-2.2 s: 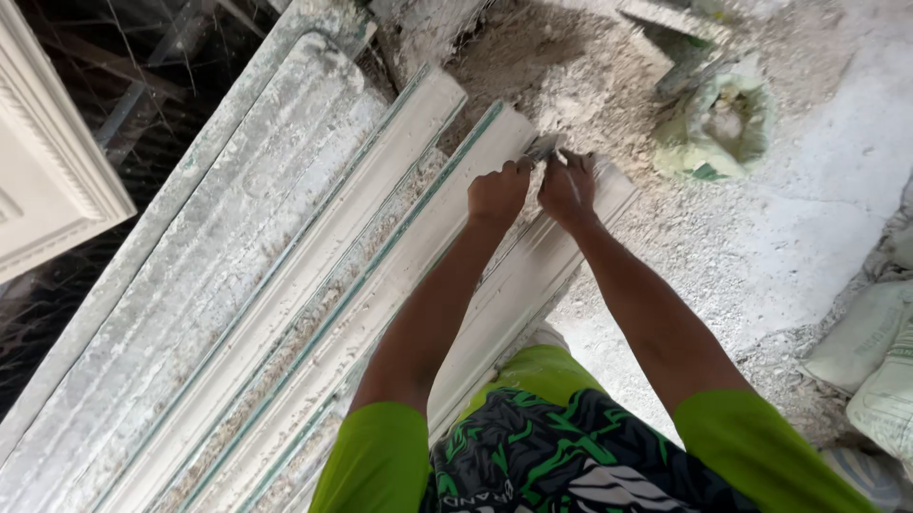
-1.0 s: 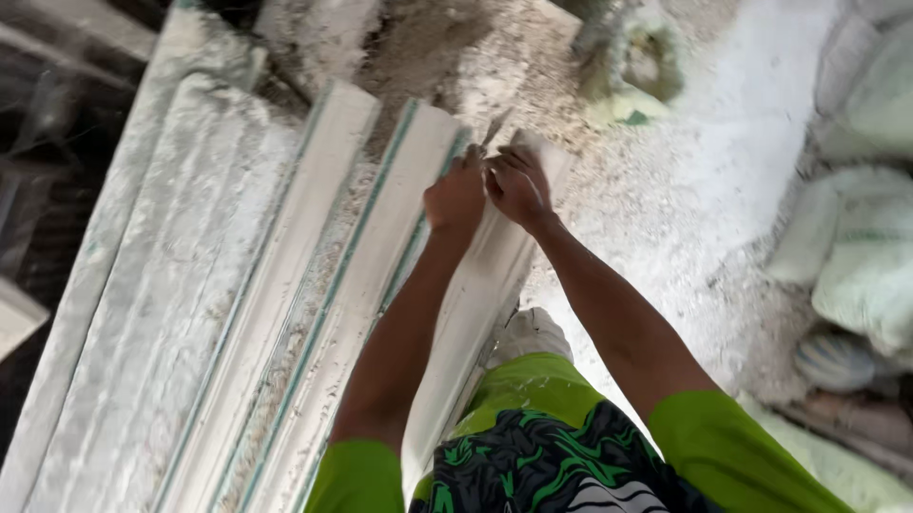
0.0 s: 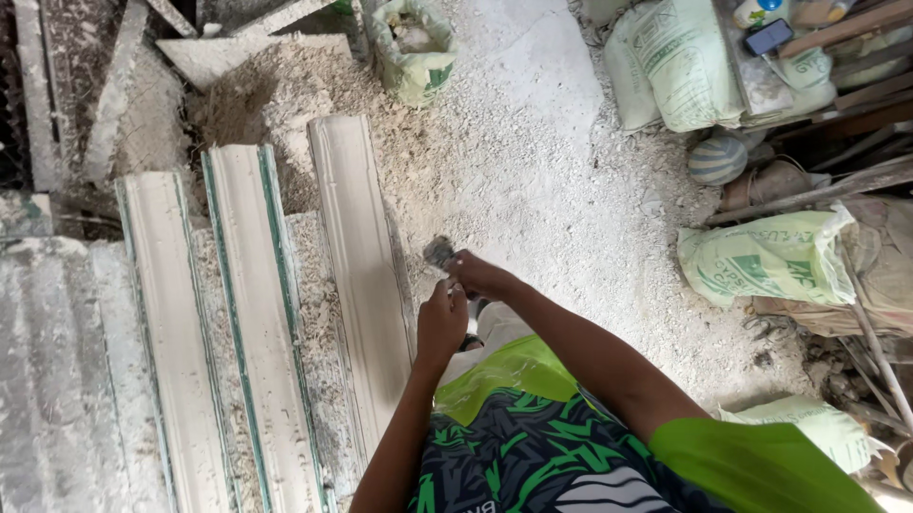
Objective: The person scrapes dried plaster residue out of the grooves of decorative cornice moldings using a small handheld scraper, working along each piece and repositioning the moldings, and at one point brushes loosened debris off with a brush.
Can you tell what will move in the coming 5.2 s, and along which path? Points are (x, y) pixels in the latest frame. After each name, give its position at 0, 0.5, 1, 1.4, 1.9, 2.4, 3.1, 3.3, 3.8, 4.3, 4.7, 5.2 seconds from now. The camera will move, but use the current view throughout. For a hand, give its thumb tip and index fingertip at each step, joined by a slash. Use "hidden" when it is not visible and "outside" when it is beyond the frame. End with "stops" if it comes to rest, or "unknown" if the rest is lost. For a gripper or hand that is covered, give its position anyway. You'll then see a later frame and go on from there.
small metal scraper: (444, 259) (417, 299) (433, 245) (339, 292) (226, 274) (236, 284) (317, 322) (378, 416) outside outside outside outside
left hand: (456, 287)/(453, 281) (377, 310)/(374, 304) (410, 288)/(411, 279) (364, 298)/(364, 296) (239, 298)/(205, 284) (245, 301)/(218, 296) (341, 326)/(320, 337) (394, 405)/(387, 416) outside outside outside outside
right hand: (438, 266)/(438, 267) (414, 301)/(416, 307) (454, 243)/(446, 247) (382, 280)/(369, 279) (240, 107)/(234, 134) (237, 139)/(236, 174) (192, 150)/(189, 145) (239, 236)/(260, 242) outside outside outside outside

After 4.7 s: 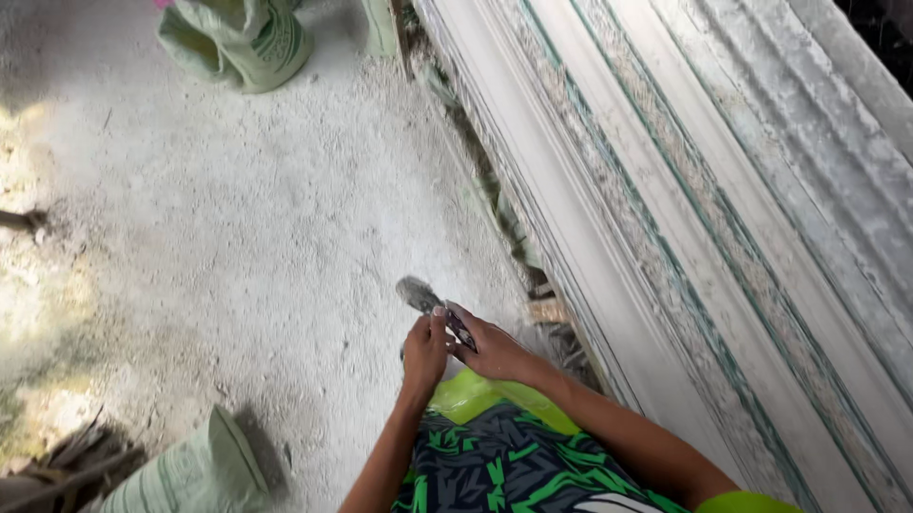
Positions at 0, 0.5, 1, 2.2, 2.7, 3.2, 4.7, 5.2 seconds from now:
small metal scraper: (434, 308) (447, 161) (494, 64) (475, 42) (477, 41) (498, 62) (479, 22) (461, 14)
left hand: (440, 311)/(445, 330) (435, 158)/(435, 179) (473, 61)/(468, 26) (464, 54)/(470, 46) (464, 53)/(473, 38) (457, 46)/(464, 11) (454, 35)/(462, 7) (452, 14)/(459, 11)
right hand: (451, 345)/(450, 299) (445, 177)/(453, 161) (492, 75)/(505, 68) (469, 42)/(482, 43) (466, 33)/(478, 38) (492, 67)/(489, 78) (479, 35)/(475, 47) (465, 20)/(459, 38)

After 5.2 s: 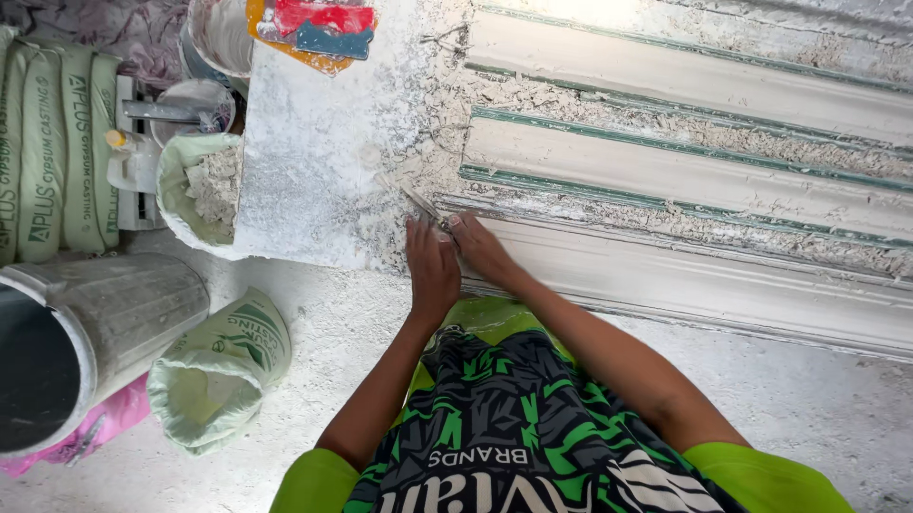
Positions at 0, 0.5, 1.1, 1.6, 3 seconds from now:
small metal scraper: (431, 212) (459, 220) (461, 211) (463, 207) (570, 242)
left hand: (450, 238)/(436, 218) (444, 236)/(453, 211) (445, 223)/(450, 206) (442, 221)/(449, 200) (547, 245)/(538, 239)
right hand: (454, 221)/(449, 227) (579, 263)/(586, 230) (589, 268)/(593, 240) (583, 264)/(590, 236) (630, 264)/(633, 238)

